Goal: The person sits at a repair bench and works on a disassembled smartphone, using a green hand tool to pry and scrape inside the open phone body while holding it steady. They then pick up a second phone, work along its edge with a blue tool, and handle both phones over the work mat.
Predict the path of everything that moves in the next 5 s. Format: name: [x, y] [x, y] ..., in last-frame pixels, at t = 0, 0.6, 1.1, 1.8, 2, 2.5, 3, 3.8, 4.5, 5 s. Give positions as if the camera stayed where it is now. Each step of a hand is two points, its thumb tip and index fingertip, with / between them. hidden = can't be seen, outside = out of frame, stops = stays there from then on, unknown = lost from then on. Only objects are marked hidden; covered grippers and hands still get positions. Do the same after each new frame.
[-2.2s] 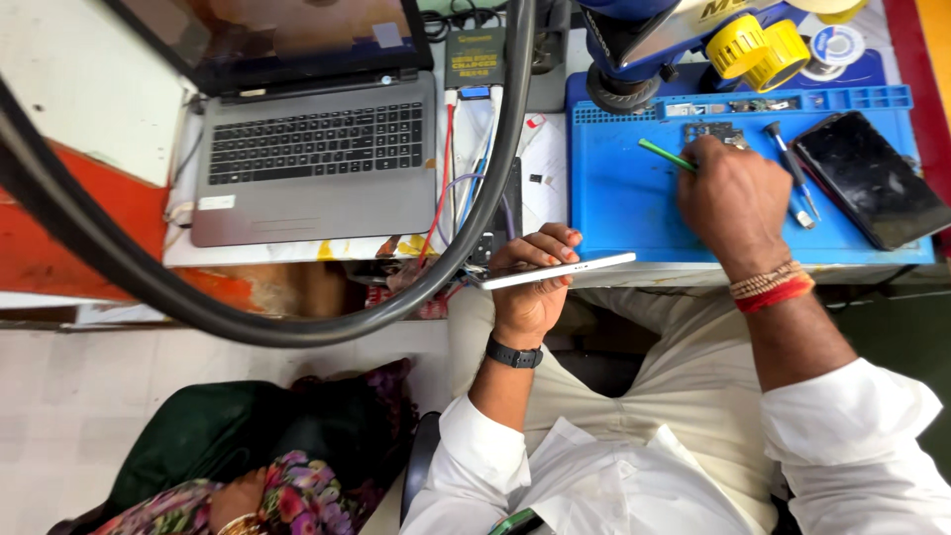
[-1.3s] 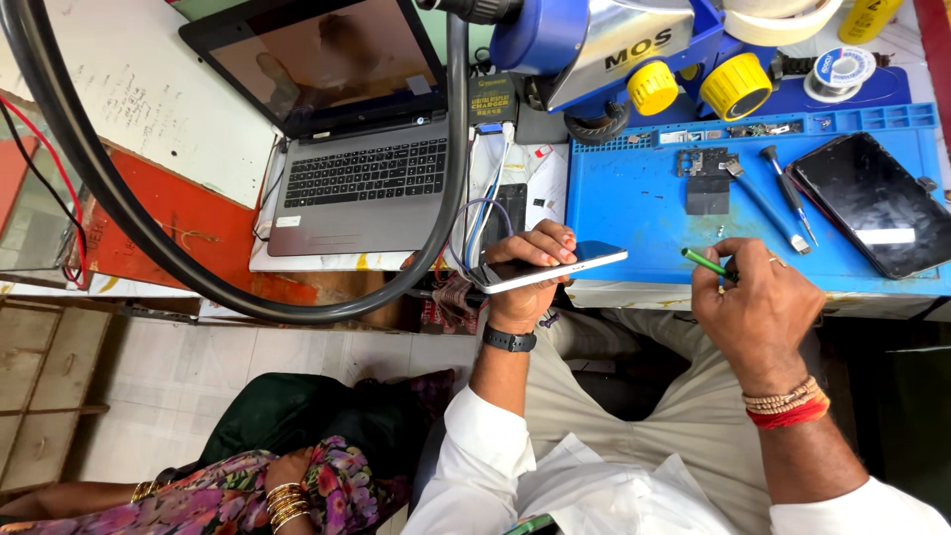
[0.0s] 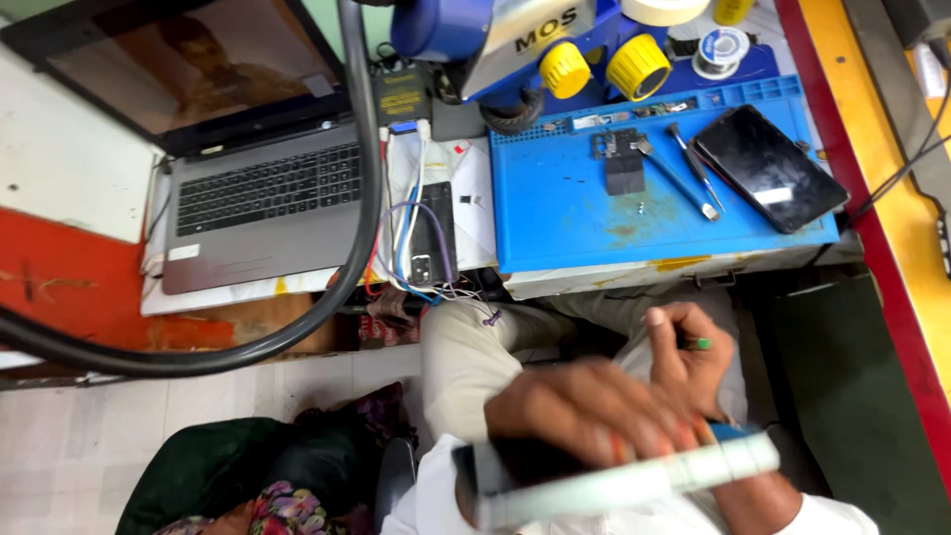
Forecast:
white smartphone with open back: [617, 473] [531, 325] [499, 294] [520, 286] [517, 284] [533, 297] [538, 309] [531, 312] [501, 319] [523, 325]
thin green blade tool: [698, 345] [575, 226] [555, 212] stops
blue double-ended brush tool: [676, 180] [676, 180] [676, 180] [676, 180] [656, 169] [640, 325] [632, 337] [668, 344] [639, 325] [671, 327]
left hand: [593, 457]/[599, 432] [546, 324]/[530, 302] [513, 287]/[490, 270] [533, 273]/[518, 256] [533, 274]/[516, 261] [555, 285]/[537, 266] [567, 297]/[546, 276] [555, 302]/[533, 282] [517, 306]/[491, 290] [532, 328]/[517, 313]
right hand: [652, 311]/[653, 315] [595, 254]/[577, 222] [565, 221]/[561, 214] [684, 195]/[697, 188] [680, 185]/[698, 181] [606, 300]/[618, 285] [593, 307]/[611, 296] [614, 312]/[633, 302] [593, 315]/[604, 309] [617, 326]/[630, 312]

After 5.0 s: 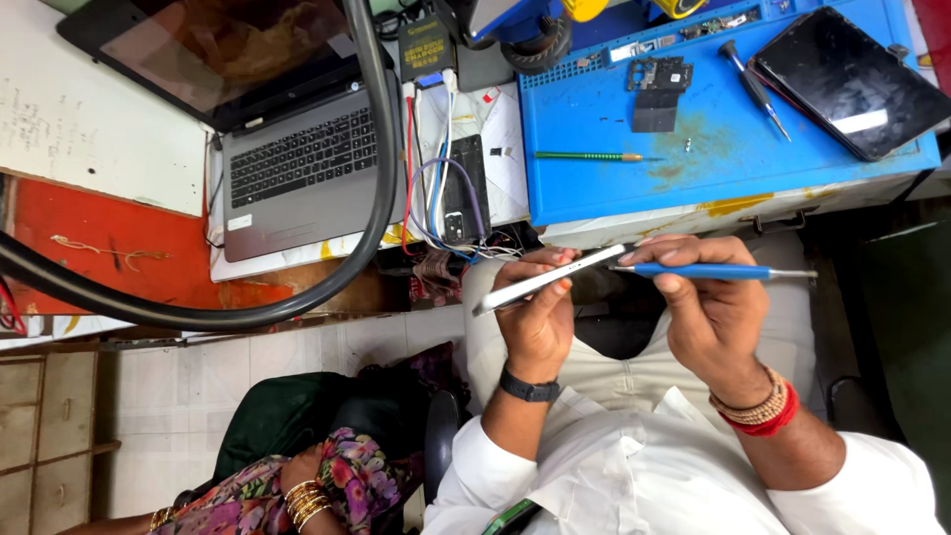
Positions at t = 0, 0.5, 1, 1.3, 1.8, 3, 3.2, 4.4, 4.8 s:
white smartphone with open back: [553, 278] [536, 310] [542, 316] [544, 317] [551, 314] [530, 317] [537, 324] [541, 334] [539, 333]
blue double-ended brush tool: [707, 272] [674, 327] [662, 312] [649, 316] [632, 320] [677, 349] [650, 368] [676, 387] [653, 389]
left hand: [563, 280]/[547, 266] [559, 319]/[546, 302] [565, 312]/[561, 303] [571, 312]/[562, 302] [577, 311]/[565, 303] [537, 328]/[526, 318] [545, 334]/[538, 322] [560, 340]/[541, 331] [553, 343]/[539, 333]
right hand: [652, 275]/[666, 259] [616, 313]/[631, 303] [606, 310]/[626, 299] [602, 309]/[618, 300] [599, 308]/[615, 299] [626, 335]/[650, 315] [594, 343]/[621, 330] [617, 356]/[633, 346] [609, 355]/[626, 348]

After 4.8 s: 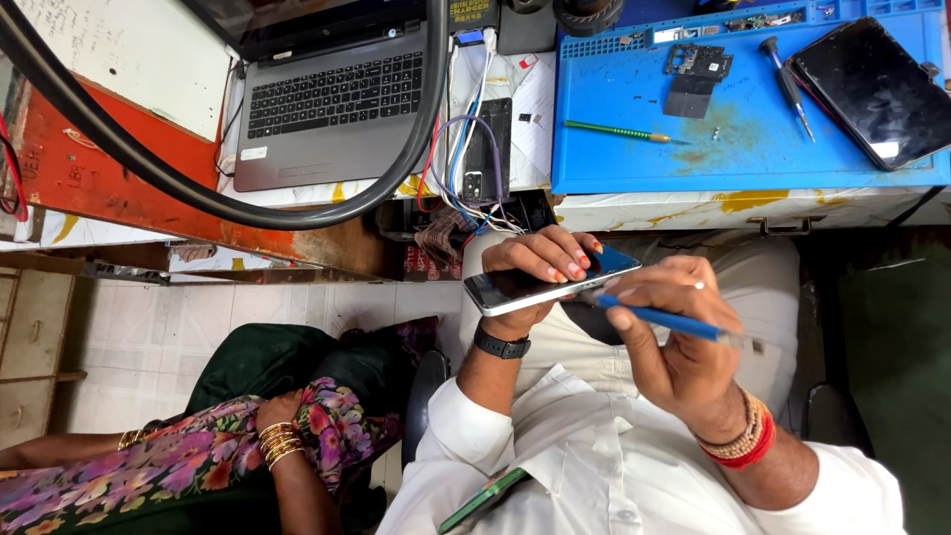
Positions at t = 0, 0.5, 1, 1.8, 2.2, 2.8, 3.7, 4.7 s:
white smartphone with open back: [553, 282] [557, 282] [559, 282] [556, 277] [558, 278] [616, 409] [592, 260] [609, 296]
blue double-ended brush tool: [672, 321] [673, 324] [674, 304] [722, 304] [733, 312] [841, 442] [695, 283] [808, 122]
left hand: [566, 292]/[552, 282] [561, 284]/[557, 281] [568, 286]/[564, 279] [563, 288]/[552, 278] [569, 287]/[557, 273] [630, 395]/[619, 367] [607, 264]/[595, 237] [573, 287]/[637, 268]
right hand: [621, 305]/[640, 299] [622, 308]/[645, 299] [617, 293]/[640, 286] [668, 297]/[681, 287] [687, 289]/[679, 285] [730, 384]/[738, 359] [633, 282]/[640, 268] [795, 157]/[800, 132]

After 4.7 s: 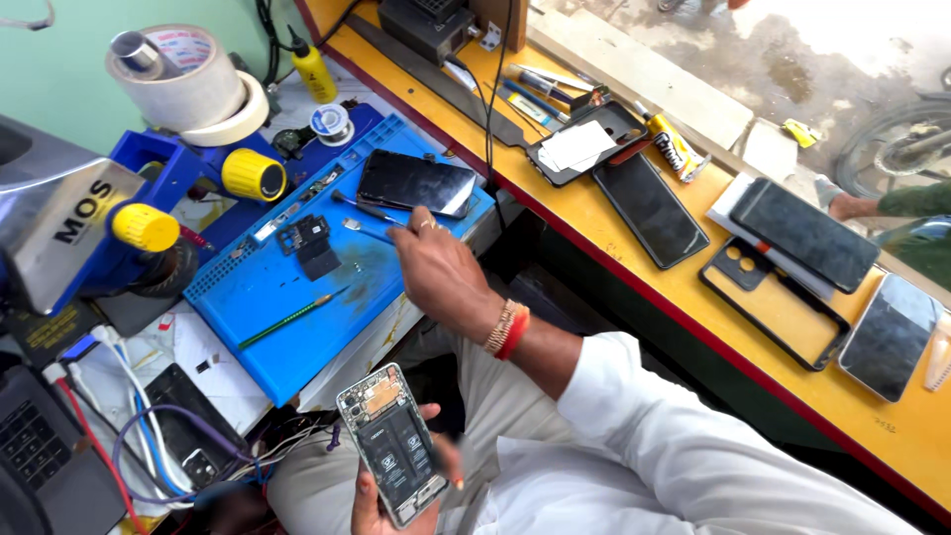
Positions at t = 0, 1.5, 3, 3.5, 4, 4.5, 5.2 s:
blue double-ended brush tool: [383, 238] [360, 234] stops
left hand: [354, 474]/[395, 399] [359, 482]/[389, 414] [365, 479]/[399, 401] [366, 476]/[402, 398] [370, 475]/[397, 401] [356, 474]/[379, 410] [362, 473]/[366, 404]
right hand: [407, 253]/[395, 238] [405, 395]/[398, 390] [401, 400]/[398, 394] [397, 404]/[396, 398] [395, 407]/[391, 400] [390, 446]/[365, 455] [392, 453]/[362, 462]

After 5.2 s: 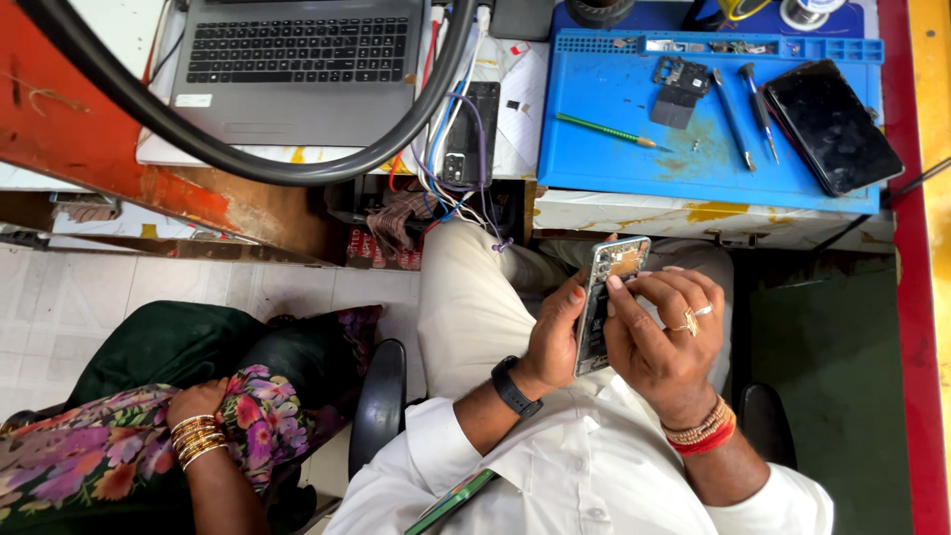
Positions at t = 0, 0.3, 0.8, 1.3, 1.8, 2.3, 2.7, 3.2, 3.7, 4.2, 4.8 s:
white smartphone with open back: [608, 305] [598, 302] [595, 301] [598, 307] [588, 300] [555, 273] [553, 274] [569, 273] [569, 280] [485, 274] [462, 276]
black and purple precision screwdriver: [761, 111] [761, 111] [761, 111] [761, 111] [761, 111] [761, 111] [761, 111] [761, 111] [761, 111] [761, 111] [778, 91]
left hand: [577, 286]/[614, 247] [571, 287]/[613, 255] [558, 284]/[597, 247] [564, 291]/[604, 245] [560, 282]/[594, 237] [525, 256]/[546, 211] [521, 264]/[510, 196] [560, 263]/[532, 203] [550, 262]/[526, 207] [454, 255]/[441, 197] [434, 255]/[430, 208]
right hand: [619, 298]/[609, 281] [606, 302]/[600, 284] [601, 291]/[600, 285] [603, 298]/[597, 292] [596, 296]/[594, 281] [578, 327]/[586, 290] [588, 306]/[593, 286] [598, 300]/[602, 280] [599, 316]/[611, 284] [772, 136]/[781, 138] [766, 111]/[787, 109]

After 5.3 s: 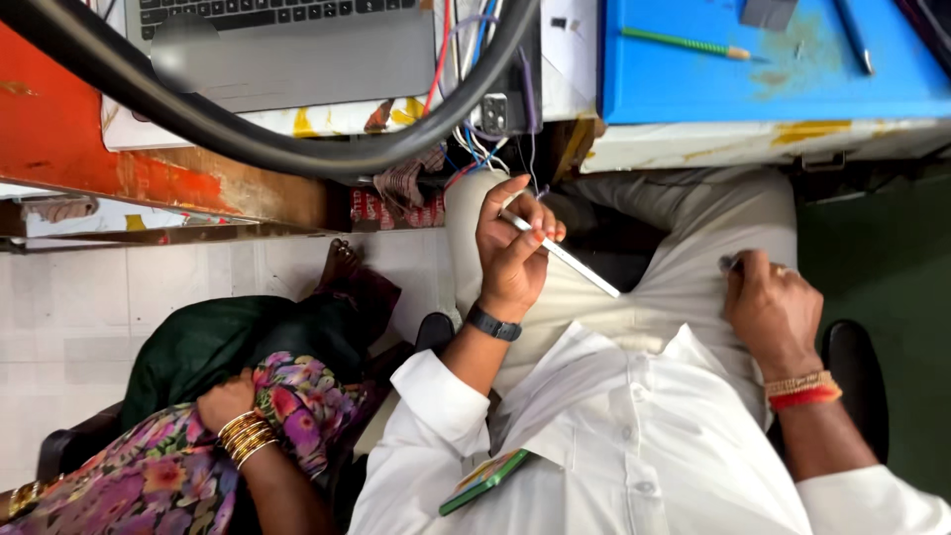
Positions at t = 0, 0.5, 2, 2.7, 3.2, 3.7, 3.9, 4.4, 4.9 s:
white smartphone with open back: [560, 253] [594, 287] [556, 256] [556, 256] [556, 256] [557, 256] [556, 255] [559, 254] [563, 252]
black and purple precision screwdriver: [730, 265] [707, 303] [657, 296] [654, 300] [652, 304] [652, 302] [651, 304] [649, 298] [653, 286]
left hand: [538, 233]/[523, 180] [578, 281]/[561, 217] [558, 259]/[533, 211] [558, 257]/[534, 213] [558, 256]/[534, 212] [559, 254]/[535, 213] [559, 254]/[535, 213] [560, 250]/[536, 212] [562, 242]/[538, 210]
right hand: [736, 264]/[748, 262] [653, 305]/[685, 290] [603, 282]/[637, 274] [599, 281]/[634, 277] [599, 282]/[635, 282] [599, 281]/[632, 280] [598, 282]/[633, 282] [599, 277]/[632, 276] [602, 272]/[630, 267]

